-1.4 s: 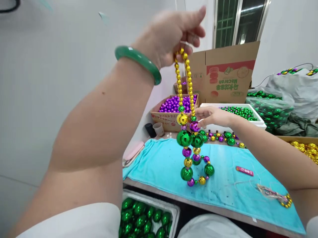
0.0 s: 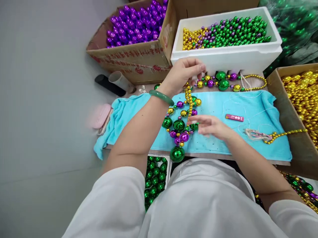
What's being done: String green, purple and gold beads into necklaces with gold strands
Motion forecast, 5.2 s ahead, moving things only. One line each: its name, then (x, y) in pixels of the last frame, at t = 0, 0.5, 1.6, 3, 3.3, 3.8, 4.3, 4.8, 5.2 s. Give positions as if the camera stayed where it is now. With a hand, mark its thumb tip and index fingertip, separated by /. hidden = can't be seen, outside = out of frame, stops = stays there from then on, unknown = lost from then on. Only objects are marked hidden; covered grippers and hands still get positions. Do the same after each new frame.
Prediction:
green, purple and gold bead necklace: (182, 122) (186, 120) (190, 121) (192, 122) stops
small scissors: (257, 135) (257, 135) (257, 135) (254, 130) (269, 121) (234, 120) (230, 121) (245, 116) (262, 112)
left hand: (205, 68)/(203, 74) (205, 57)/(204, 65) (224, 122)/(226, 118) (221, 123)/(217, 124) (221, 123)/(218, 124) (226, 116)/(221, 119) (222, 113)/(217, 117) (219, 118)/(219, 120) (217, 120)/(219, 119)
right hand: (199, 131)/(190, 118) (200, 125)/(191, 113) (224, 122)/(222, 124) (260, 131)/(259, 132) (270, 123)/(271, 126) (232, 118)/(231, 119) (244, 119)/(248, 114) (231, 118)/(234, 116) (256, 111)/(257, 104)

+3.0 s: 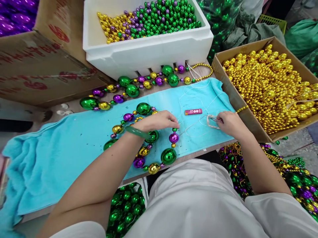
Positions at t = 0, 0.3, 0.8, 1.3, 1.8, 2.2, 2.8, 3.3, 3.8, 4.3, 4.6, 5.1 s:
small scissors: (213, 121) (220, 111) (189, 122) (188, 122) (198, 114) (212, 104) (187, 119) (186, 132) (183, 127) (181, 127) (181, 128) (202, 122)
left hand: (180, 127)/(177, 129) (178, 128)/(177, 128) (179, 120)/(178, 123) (174, 118)/(173, 123) (173, 124)/(176, 125) (172, 127)/(176, 123) (174, 124)/(176, 124) (173, 119)/(173, 121) (173, 118)/(175, 120) stops
right hand: (218, 120)/(218, 121) (222, 112)/(224, 114) (186, 120)/(188, 120) (199, 115)/(202, 109) (185, 120)/(189, 116) (207, 104)/(206, 98) (175, 122)/(180, 123) (181, 126)/(178, 128) (177, 126)/(178, 125) (174, 126)/(176, 125) (174, 125)/(176, 125) (194, 125)/(195, 123)

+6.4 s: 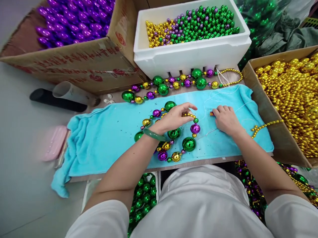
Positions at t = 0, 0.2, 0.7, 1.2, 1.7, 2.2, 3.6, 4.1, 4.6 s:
pink lighter: (214, 114) (220, 113) (210, 115) (207, 114) (207, 112) (206, 111) (203, 115) stops
left hand: (193, 118)/(197, 112) (193, 119)/(197, 110) (195, 120)/(201, 111) (200, 129)/(198, 114) (197, 122)/(194, 116) (196, 122)/(191, 117) (197, 123)/(193, 118) stops
right hand: (217, 115)/(214, 112) (216, 116)/(212, 114) (199, 119)/(201, 121) (198, 118)/(199, 120) (197, 117)/(199, 117) (205, 106)/(200, 114) (198, 113)/(199, 120) stops

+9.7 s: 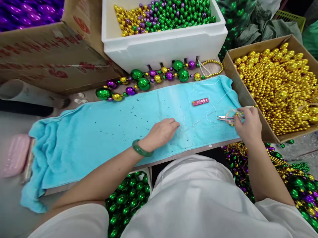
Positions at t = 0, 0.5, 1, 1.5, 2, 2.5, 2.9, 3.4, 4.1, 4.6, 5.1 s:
long beading needle: (191, 127) (191, 127) (191, 127) (191, 127) (191, 127) (191, 127) (191, 127) (191, 127) (181, 109) (196, 96) hidden
thin white thread: (211, 116) (211, 116) (211, 116) (207, 115) (203, 113) (206, 118) (206, 118) (205, 115) (213, 106) (212, 105) (232, 94)
left hand: (177, 127)/(178, 128) (174, 131)/(183, 128) (175, 131)/(182, 128) (175, 127)/(178, 126) (178, 115)/(177, 115) (179, 112)/(187, 113) (185, 122)/(185, 111) (176, 116)/(177, 114) (175, 112)/(176, 112) (191, 101)/(191, 101) (205, 116)/(203, 118)
right hand: (235, 116)/(236, 111) (202, 133)/(199, 134) (217, 121)/(216, 121) (212, 94)/(210, 95) (179, 122)/(179, 115) (217, 138)/(220, 141) (231, 149)/(231, 148) (212, 106)/(210, 107) (177, 114)/(173, 109) (214, 92)/(213, 95) (290, 66)/(286, 61)

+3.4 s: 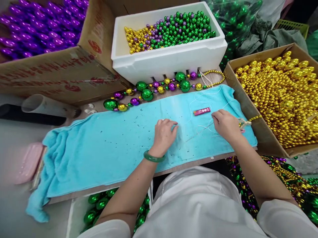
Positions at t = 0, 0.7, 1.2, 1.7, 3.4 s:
long beading needle: (192, 138) (181, 122) (194, 111) hidden (148, 139)
thin white thread: (206, 127) (214, 119) (211, 121) (231, 110) (190, 149)
left hand: (178, 126)/(179, 125) (176, 123)/(177, 124) (191, 114)/(192, 113) (207, 127)/(205, 129) (165, 117)/(166, 114)
right hand: (214, 117)/(211, 118) (178, 125)/(175, 120) (214, 105)/(213, 108) (291, 84)/(285, 79) unknown

